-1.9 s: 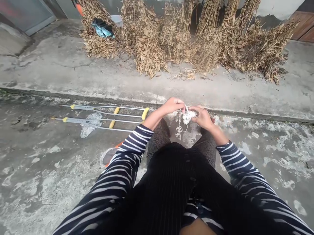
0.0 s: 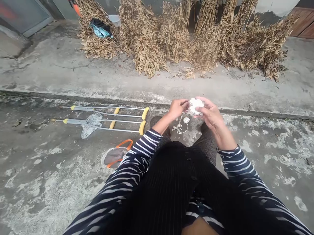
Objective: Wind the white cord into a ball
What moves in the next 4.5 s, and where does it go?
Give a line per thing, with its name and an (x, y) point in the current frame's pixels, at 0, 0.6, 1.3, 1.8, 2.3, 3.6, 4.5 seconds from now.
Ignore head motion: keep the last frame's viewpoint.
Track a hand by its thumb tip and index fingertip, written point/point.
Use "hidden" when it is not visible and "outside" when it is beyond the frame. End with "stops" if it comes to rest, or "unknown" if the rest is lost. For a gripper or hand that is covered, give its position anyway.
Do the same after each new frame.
white cord bundle: (196, 106) (208, 85) (229, 80) (207, 85) (207, 82) (220, 35) outside
left hand: (188, 103)/(192, 104) (192, 96)/(191, 97) (180, 100)/(178, 103) (202, 86)/(203, 87) (196, 92)/(194, 96) (191, 104)/(189, 106) (188, 97)/(188, 91)
right hand: (194, 108)/(195, 98) (203, 92)/(206, 75) (228, 80)/(223, 67) (205, 89)/(204, 76) (204, 85)/(203, 73) unknown

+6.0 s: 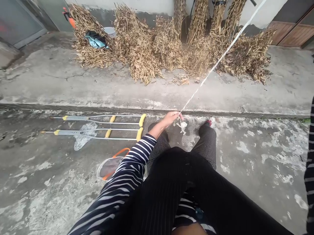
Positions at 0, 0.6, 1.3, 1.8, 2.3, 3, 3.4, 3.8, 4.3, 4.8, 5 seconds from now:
white cord bundle: (221, 59) (215, 65) (206, 74) (211, 76) (205, 76) (200, 81) (199, 81) (197, 83) (200, 81) (190, 109) (189, 110)
left hand: (182, 115)/(182, 118) (178, 105)/(179, 103) (197, 81)/(197, 86) (191, 100)/(191, 102) (196, 120)/(194, 122) (194, 92)/(191, 82) (196, 90)/(195, 94) (191, 96)/(190, 99) (190, 110)/(193, 111) (185, 107)/(187, 107) (186, 109)/(186, 110)

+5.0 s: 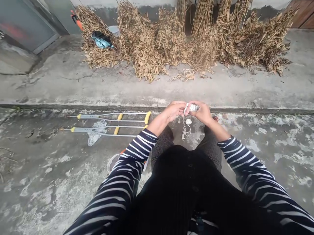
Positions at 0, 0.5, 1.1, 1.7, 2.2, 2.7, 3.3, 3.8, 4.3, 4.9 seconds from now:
white cord bundle: (192, 108) (199, 110) (198, 123) (195, 124) (201, 121) (199, 124) (196, 122) (193, 123) (194, 127) (190, 128)
left hand: (189, 107)/(189, 108) (188, 114)/(187, 119) (188, 105)/(189, 107) (185, 111)/(179, 115) (193, 120)/(193, 118) (186, 113)/(184, 118) (184, 105)/(179, 112) (189, 112)/(181, 117) (187, 115)/(179, 120) (186, 118)/(180, 120)
right hand: (190, 113)/(188, 105) (203, 110)/(195, 107) (198, 128)/(196, 116) (196, 129)/(194, 119) (202, 124)/(200, 114) (200, 129)/(197, 116) (197, 129)/(194, 115) (194, 129)/(191, 116) (196, 133)/(188, 116) (192, 134)/(189, 123)

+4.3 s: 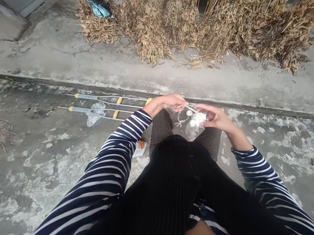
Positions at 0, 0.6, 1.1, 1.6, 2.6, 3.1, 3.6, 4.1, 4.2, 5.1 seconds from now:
white cord bundle: (198, 119) (193, 119) (199, 115) (200, 116) (271, 52) (286, 53) outside (293, 74) (290, 74) (219, 92)
left hand: (191, 106)/(182, 110) (190, 109)/(183, 110) (198, 108)/(197, 110) (190, 109)/(191, 112) (170, 74)/(172, 77) unknown
right hand: (199, 125)/(193, 107) (194, 126)/(193, 115) (200, 122)/(202, 109) (201, 122)/(202, 110) unknown

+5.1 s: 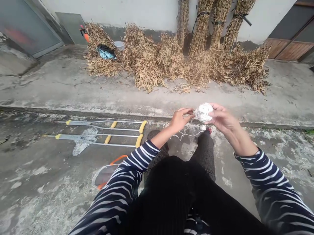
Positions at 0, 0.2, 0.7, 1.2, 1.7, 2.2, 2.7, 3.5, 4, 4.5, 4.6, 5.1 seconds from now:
white cord bundle: (204, 113) (207, 112) (207, 116) (207, 119) (203, 119) (201, 121) (196, 125) (197, 128) (208, 124) (211, 120) (207, 125) (206, 129)
left hand: (195, 116)/(195, 114) (193, 115)/(192, 119) (171, 103)/(172, 101) (184, 113)/(186, 109) (181, 117)/(182, 111) (192, 121)/(195, 119) (186, 113)/(179, 119) (188, 123)/(184, 127) (175, 124)/(173, 125) (177, 115)/(174, 123) (174, 106)/(179, 109) (183, 112)/(183, 116)
right hand: (206, 114)/(204, 107) (208, 114)/(205, 107) (208, 118)/(209, 111) (210, 122)/(207, 114) (205, 121)/(203, 115) (202, 123)/(201, 115) (196, 131)/(197, 120) (198, 134)/(197, 122) (207, 129)/(209, 117) (209, 125)/(211, 118) (207, 129)/(206, 122) (205, 136)/(208, 124)

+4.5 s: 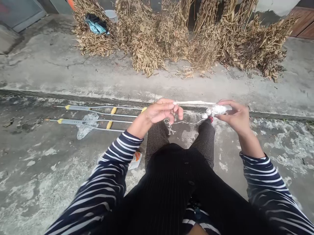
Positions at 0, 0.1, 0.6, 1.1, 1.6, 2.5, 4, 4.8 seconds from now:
white cord bundle: (218, 110) (213, 115) (211, 119) (207, 106) (202, 94) (212, 72) (214, 96) (216, 87)
left hand: (179, 103)/(175, 112) (176, 92)/(181, 96) (186, 100)/(185, 104) (201, 112)/(203, 103) (195, 105)/(196, 107) (195, 101)/(196, 102) (173, 98)/(169, 105) (193, 116)/(189, 120)
right hand: (214, 115)/(216, 107) (211, 119)/(211, 111) (210, 127)/(214, 114) (206, 109)/(208, 101) (202, 95)/(204, 89) (206, 78)/(214, 66) (217, 98)/(211, 93) (220, 88)/(212, 86)

